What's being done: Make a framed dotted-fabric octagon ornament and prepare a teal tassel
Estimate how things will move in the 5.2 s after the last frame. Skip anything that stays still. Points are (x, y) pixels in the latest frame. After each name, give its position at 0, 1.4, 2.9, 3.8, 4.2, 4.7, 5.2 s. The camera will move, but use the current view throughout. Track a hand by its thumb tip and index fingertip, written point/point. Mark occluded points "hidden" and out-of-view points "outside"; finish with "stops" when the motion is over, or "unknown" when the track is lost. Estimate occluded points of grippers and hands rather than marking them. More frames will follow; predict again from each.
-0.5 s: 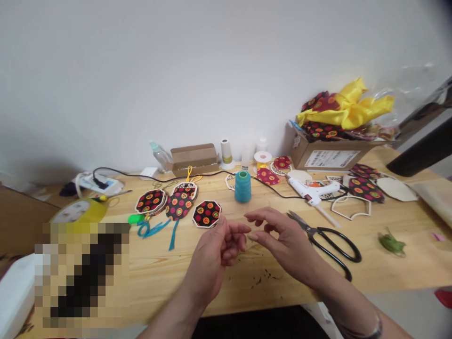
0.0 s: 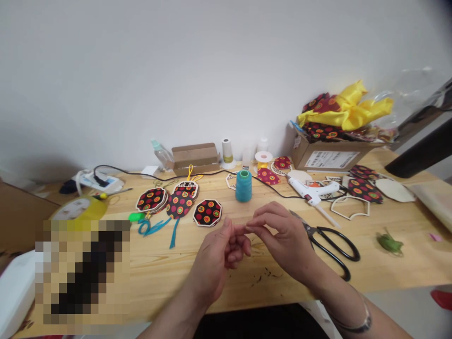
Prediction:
left hand: (233, 217)/(256, 231) (245, 229)/(254, 232) (221, 226)/(222, 231) (245, 221)/(249, 221) stops
right hand: (253, 223)/(250, 231) (257, 228)/(249, 236) (247, 222)/(248, 226) (252, 233)/(248, 233) (254, 232)/(249, 235) (254, 234)/(249, 238) (254, 236)/(248, 241)

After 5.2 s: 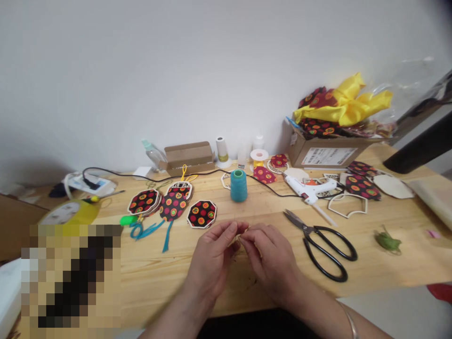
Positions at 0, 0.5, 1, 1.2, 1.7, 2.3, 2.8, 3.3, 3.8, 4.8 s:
left hand: (238, 224)/(242, 223) (246, 231)/(250, 229) (252, 239)/(258, 241) (252, 240)/(256, 245) (238, 233)/(244, 234) (258, 245)/(280, 264) (259, 260)/(258, 268) (247, 238)/(250, 254) (246, 239)/(245, 243) (243, 237)/(239, 243)
right hand: (248, 239)/(242, 245) (250, 228)/(244, 226) (250, 233)/(255, 241) (260, 222)/(266, 228) (326, 190)/(332, 205) (270, 219)/(275, 228) (253, 288)/(243, 303) (255, 307)/(243, 326) (250, 325)/outside outside

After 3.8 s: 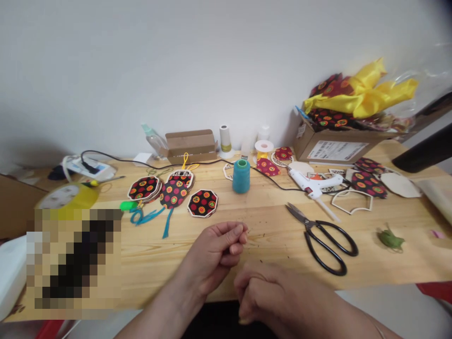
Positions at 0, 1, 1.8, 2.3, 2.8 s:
thin green thread: hidden (244, 260) (256, 265) (254, 267) (254, 269)
left hand: (247, 230)/(246, 233) (245, 227)/(240, 233) (249, 231)/(248, 241) (253, 240)/(250, 252) (253, 236)/(247, 252)
right hand: (249, 312)/(245, 327) (246, 338)/outside (249, 235)/(243, 233) (248, 231)/(254, 238) (249, 236)/(244, 229)

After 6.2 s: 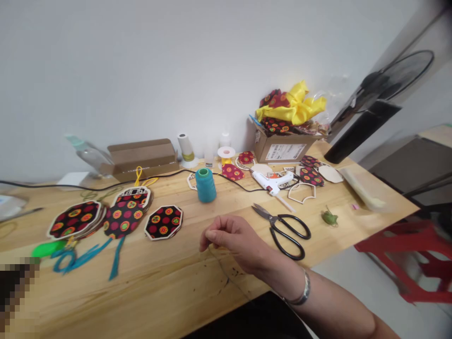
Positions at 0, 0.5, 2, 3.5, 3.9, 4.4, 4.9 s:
black-handled scissors: (278, 222) (278, 222) (274, 227) (249, 260) (239, 259) (238, 259) (269, 241)
thin green thread: (221, 266) (218, 265) (213, 292) (217, 291) (215, 289) (215, 291) (210, 292)
right hand: (205, 235)/(208, 242) (210, 232)/(216, 238) (276, 233)/(274, 222) (240, 281)/(259, 275) (230, 281)/(247, 274) (230, 277)/(244, 276) (276, 248)/(281, 249)

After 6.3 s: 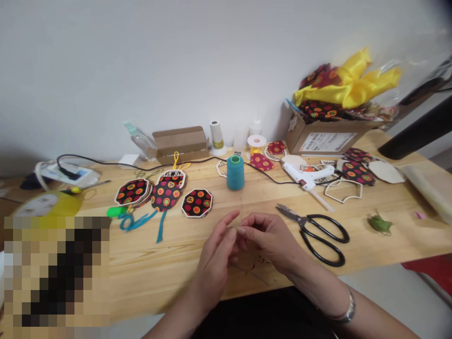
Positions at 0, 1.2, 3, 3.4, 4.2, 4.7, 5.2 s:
thin green thread: (245, 268) (241, 271) (228, 275) (233, 267) (243, 265) stops
right hand: (237, 228)/(240, 235) (241, 226)/(243, 229) (251, 187)/(249, 198) (232, 218)/(237, 221) (238, 217)/(241, 216) (237, 217)/(245, 208) (237, 220)/(243, 212)

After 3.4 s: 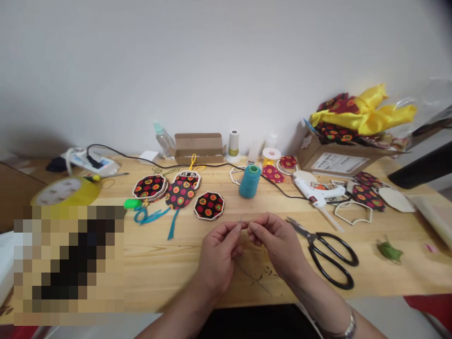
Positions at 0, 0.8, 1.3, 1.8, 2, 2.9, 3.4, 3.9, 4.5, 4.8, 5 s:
black-handled scissors: (317, 242) (317, 242) (317, 242) (317, 242) (317, 242) (307, 233) (306, 221) (318, 222) stops
thin green thread: (246, 272) (257, 271) (256, 271) (255, 272) (255, 273) (256, 272) stops
left hand: (244, 224)/(247, 224) (254, 224)/(256, 222) (256, 226)/(259, 224) (252, 227)/(252, 225) (252, 228)/(251, 227) (249, 223)/(248, 226) (249, 225)/(248, 227) (260, 233)/(260, 232) (252, 227)/(255, 228) (259, 234)/(260, 233) (259, 237)/(260, 236)
right hand: (248, 224)/(252, 227) (254, 223)/(256, 223) (253, 223)/(259, 216) (251, 226)/(257, 220) (252, 227)/(256, 221) (301, 232)/(302, 225) (304, 238)/(297, 232) (269, 226)/(263, 233) (261, 220)/(259, 230) (263, 217)/(262, 224) (265, 215)/(266, 220)

